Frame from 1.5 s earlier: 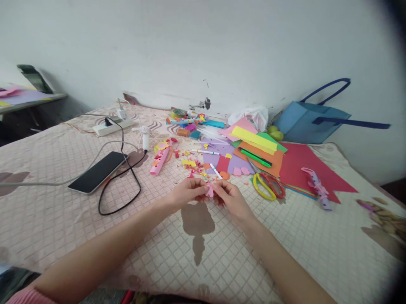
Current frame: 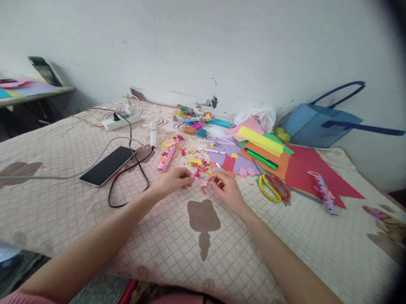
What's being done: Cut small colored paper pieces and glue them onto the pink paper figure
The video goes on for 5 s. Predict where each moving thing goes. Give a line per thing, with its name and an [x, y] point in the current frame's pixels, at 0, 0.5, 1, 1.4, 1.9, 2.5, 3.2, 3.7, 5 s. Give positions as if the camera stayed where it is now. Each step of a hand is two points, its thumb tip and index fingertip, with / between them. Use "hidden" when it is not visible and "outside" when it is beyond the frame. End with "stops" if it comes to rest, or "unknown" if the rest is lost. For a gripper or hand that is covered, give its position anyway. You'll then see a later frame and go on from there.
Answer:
pink paper flower cutout: [194, 182] [204, 183] [209, 187] [213, 184] [219, 180] stops
left hand: [198, 179]/[193, 182] [205, 183]/[202, 185] [210, 187]/[208, 189] [209, 173]/[208, 177] [219, 180]/[218, 182] [220, 182]/[217, 185] [217, 179]/[215, 180] [223, 186]/[219, 188] [220, 185]/[215, 185]
right hand: [213, 182]/[208, 182] [216, 178]/[213, 178] [213, 185]/[215, 188] [230, 178]/[229, 179] [224, 180]/[223, 181] [222, 179]/[221, 183] [224, 180]/[224, 182] [222, 182]/[222, 184] [222, 185]/[223, 186]

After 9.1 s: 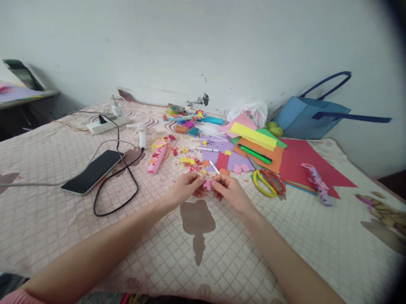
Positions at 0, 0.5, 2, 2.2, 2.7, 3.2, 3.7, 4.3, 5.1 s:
pink paper flower cutout: [207, 184] [208, 185] [194, 204] [193, 205] [193, 205] [193, 205] [201, 189] [199, 195] [200, 197]
white hot glue gun: [141, 133] [141, 133] [141, 133] [141, 133] [138, 131] [133, 128] [162, 163] [157, 167] [128, 152]
left hand: [208, 178]/[206, 188] [208, 184]/[205, 188] [146, 153]/[145, 151] [141, 144]/[136, 138] [146, 138]/[141, 137] [141, 137]/[138, 136] [166, 171]/[162, 170] [161, 174]/[157, 173] [137, 159]/[128, 158]
right hand: [210, 181]/[213, 187] [210, 180]/[212, 187] [196, 200]/[201, 206] [195, 201]/[200, 207] [195, 202]/[200, 207] [196, 201]/[200, 206] [205, 187]/[209, 194] [203, 194]/[205, 202] [202, 196]/[204, 202]

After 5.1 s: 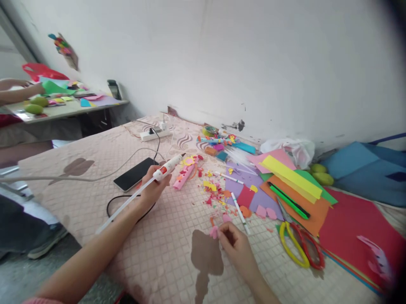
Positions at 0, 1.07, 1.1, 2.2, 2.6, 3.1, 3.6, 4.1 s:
pink paper flower cutout: [215, 232] [187, 192] stops
white hot glue gun: [166, 169] [156, 160] [157, 160] [167, 162] [173, 164] [169, 165] [177, 166] [180, 164]
small pink paper petal: hidden hidden hidden [199, 183] [201, 177] [198, 178] [201, 173] [201, 173]
left hand: [170, 176]/[163, 173] [162, 171]/[159, 173] [162, 170]/[159, 173] [169, 172]/[168, 174] [177, 173]/[169, 178] [171, 175]/[161, 182] [176, 175]/[166, 181] [179, 174]/[167, 179]
right hand: [218, 231]/[218, 238] [192, 191]/[189, 193] [193, 190]/[189, 192] [199, 182]/[199, 186] [200, 177]/[201, 181] [198, 177]/[199, 182] [200, 174]/[203, 177] [200, 173]/[203, 176]

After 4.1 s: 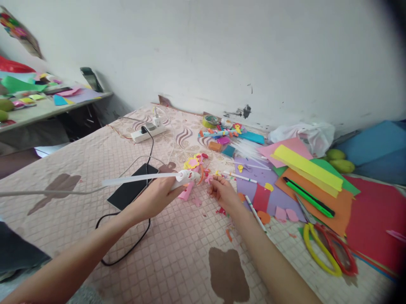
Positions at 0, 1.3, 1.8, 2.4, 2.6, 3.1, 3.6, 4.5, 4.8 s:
pink paper flower cutout: [196, 202] [196, 202] [196, 202] [194, 200] [189, 201] [187, 200] [187, 200] [193, 201] [195, 201]
white hot glue gun: [185, 177] [161, 191] [161, 192] [160, 189] [159, 187] [161, 190] [161, 192] [166, 197] [165, 198]
small pink paper petal: [209, 178] [206, 187] [200, 196] hidden hidden hidden hidden hidden hidden
left hand: [185, 187]/[171, 196] [161, 203]/[151, 211] [163, 204]/[149, 212] [163, 201]/[148, 210] [162, 199]/[151, 207] [163, 202]/[150, 210] [163, 204]/[150, 212] [166, 208]/[152, 218] [165, 209]/[152, 219]
right hand: [209, 179]/[212, 180] [206, 188]/[208, 191] [200, 194]/[202, 197] [194, 199]/[195, 202] [190, 208]/[187, 209] [192, 209]/[188, 211] [192, 210]/[187, 211] [197, 204]/[196, 207] [198, 202]/[197, 205]

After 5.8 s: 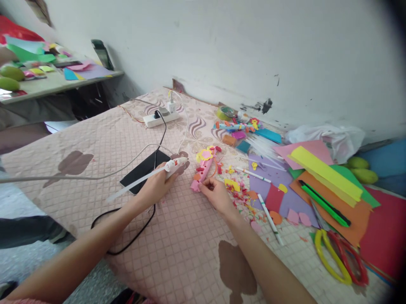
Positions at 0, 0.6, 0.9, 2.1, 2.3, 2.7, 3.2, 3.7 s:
pink paper flower cutout: [199, 187] [199, 188] [202, 190] [209, 195] [208, 195] [212, 193] [207, 199] [204, 196]
left hand: [178, 174]/[178, 167] [168, 185]/[167, 172] [169, 201]/[167, 194] [178, 202]/[177, 206] [178, 204]/[177, 208] [192, 202]/[194, 199] [204, 200]/[203, 198] [202, 196]/[198, 199]
right hand: [199, 185]/[201, 189] [199, 186]/[202, 188] [202, 184]/[205, 184] [214, 199]/[208, 194] [213, 197]/[207, 195] [214, 195]/[208, 193] [206, 202]/[204, 198] [205, 199]/[207, 199]

